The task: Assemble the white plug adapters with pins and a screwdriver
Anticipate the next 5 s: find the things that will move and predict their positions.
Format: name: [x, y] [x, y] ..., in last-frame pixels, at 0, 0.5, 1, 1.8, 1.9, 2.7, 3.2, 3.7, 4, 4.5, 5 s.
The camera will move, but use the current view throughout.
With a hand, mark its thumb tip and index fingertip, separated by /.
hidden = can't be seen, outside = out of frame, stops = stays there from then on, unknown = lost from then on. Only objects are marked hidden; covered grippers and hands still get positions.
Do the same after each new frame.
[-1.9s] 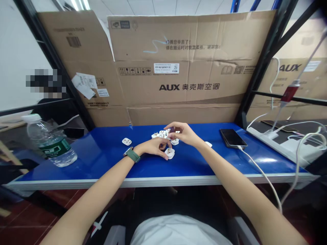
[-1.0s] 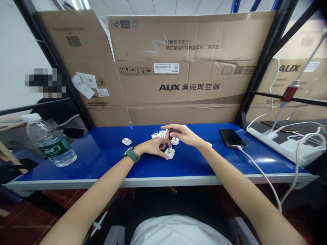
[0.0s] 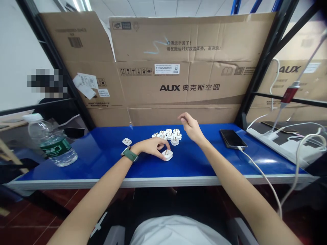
white plug adapter: [168, 155] [162, 143] [162, 140] stops
white plug adapter body with pins: [127, 142] [127, 142] [135, 138] [146, 133] [154, 134] [165, 138] [166, 138] [163, 136] [165, 136] stops
white plug adapter cover: [208, 145] [208, 145] [193, 145] [184, 135] [178, 134] [171, 137] [170, 136] [170, 134] [170, 135] hidden hidden
left hand: [166, 161]/[169, 152] [162, 148]/[162, 141] [145, 131]/[143, 132] [148, 138]/[147, 133] [156, 140]/[156, 133] [171, 148]/[169, 138] [173, 145]/[169, 139] [173, 141]/[170, 131] [173, 142]/[172, 130] stops

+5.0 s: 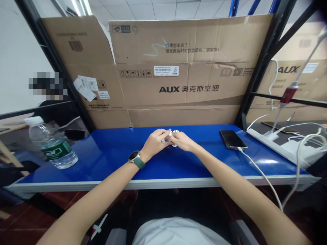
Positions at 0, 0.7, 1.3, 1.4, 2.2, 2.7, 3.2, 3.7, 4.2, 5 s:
white plug adapter body with pins: [167, 138] [171, 154] [169, 155] [169, 155] [168, 154] [169, 154] [170, 152] stops
left hand: [173, 143]/[173, 131] [164, 135]/[170, 137] [168, 146]/[169, 146] [170, 151]/[170, 149] [166, 161]/[172, 152] [168, 160]/[165, 152] [170, 157]/[168, 148] [171, 157]/[166, 149] [171, 157]/[167, 149] [171, 158]/[171, 150]
right hand: [170, 136]/[173, 143] [167, 151]/[178, 156] [174, 145]/[173, 146] [174, 145]/[171, 145] [172, 140]/[172, 143] [171, 150]/[169, 150] [174, 149]/[172, 149] [174, 149]/[171, 150] [171, 139]/[171, 139] [177, 123]/[182, 131]

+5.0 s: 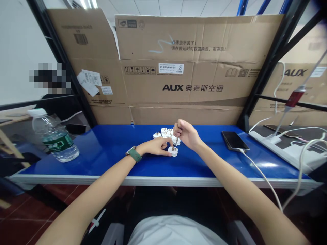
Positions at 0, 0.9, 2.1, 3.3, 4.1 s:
right hand: [180, 121]/[185, 129] [178, 123]/[183, 131] [175, 130]/[170, 128] [174, 130]/[167, 124] [171, 133]/[167, 129]

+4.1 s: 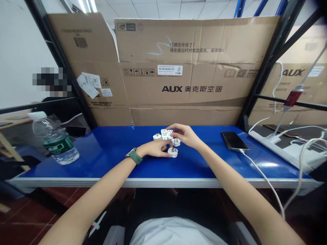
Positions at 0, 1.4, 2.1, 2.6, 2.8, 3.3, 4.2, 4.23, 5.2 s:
small red-handled screwdriver: [174, 139] [190, 130] [181, 144] stops
white plug adapter body with pins: [173, 152] [168, 141] [169, 144] stops
left hand: [172, 157]/[171, 149] [171, 145]/[171, 139] [157, 135]/[157, 135] [151, 135]/[151, 131] stops
right hand: [171, 134]/[167, 130] [182, 123]/[183, 119] [188, 133]/[189, 131] [187, 135]/[186, 131] stops

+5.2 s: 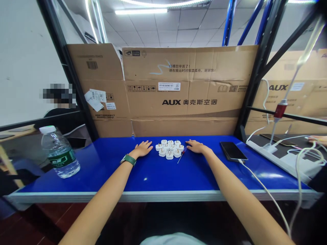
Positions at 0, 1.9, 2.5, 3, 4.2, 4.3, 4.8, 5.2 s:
left hand: [153, 146]/[151, 142] [153, 146]/[151, 142] [153, 147]/[152, 143] [152, 146]/[151, 142] [153, 146]/[154, 143] [154, 146]/[158, 144] [153, 150]/[162, 144] [158, 151]/[159, 146]

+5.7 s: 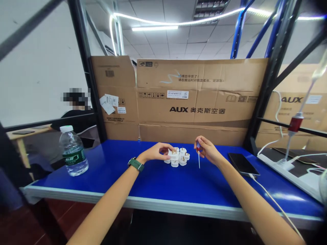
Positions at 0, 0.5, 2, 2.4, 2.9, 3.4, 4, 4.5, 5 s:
small red-handled screwdriver: [198, 152] [186, 152] [183, 156] stops
white plug adapter: [171, 153] [177, 172] stops
left hand: [171, 159]/[174, 152] [174, 178]/[180, 169] stops
right hand: [198, 139]/[196, 141] [187, 145]/[187, 147] [182, 152]/[179, 145] [181, 155]/[182, 150] [183, 155]/[179, 152] [182, 156]/[178, 152] [183, 154]/[176, 148] [183, 153]/[176, 148] [184, 150]/[178, 148]

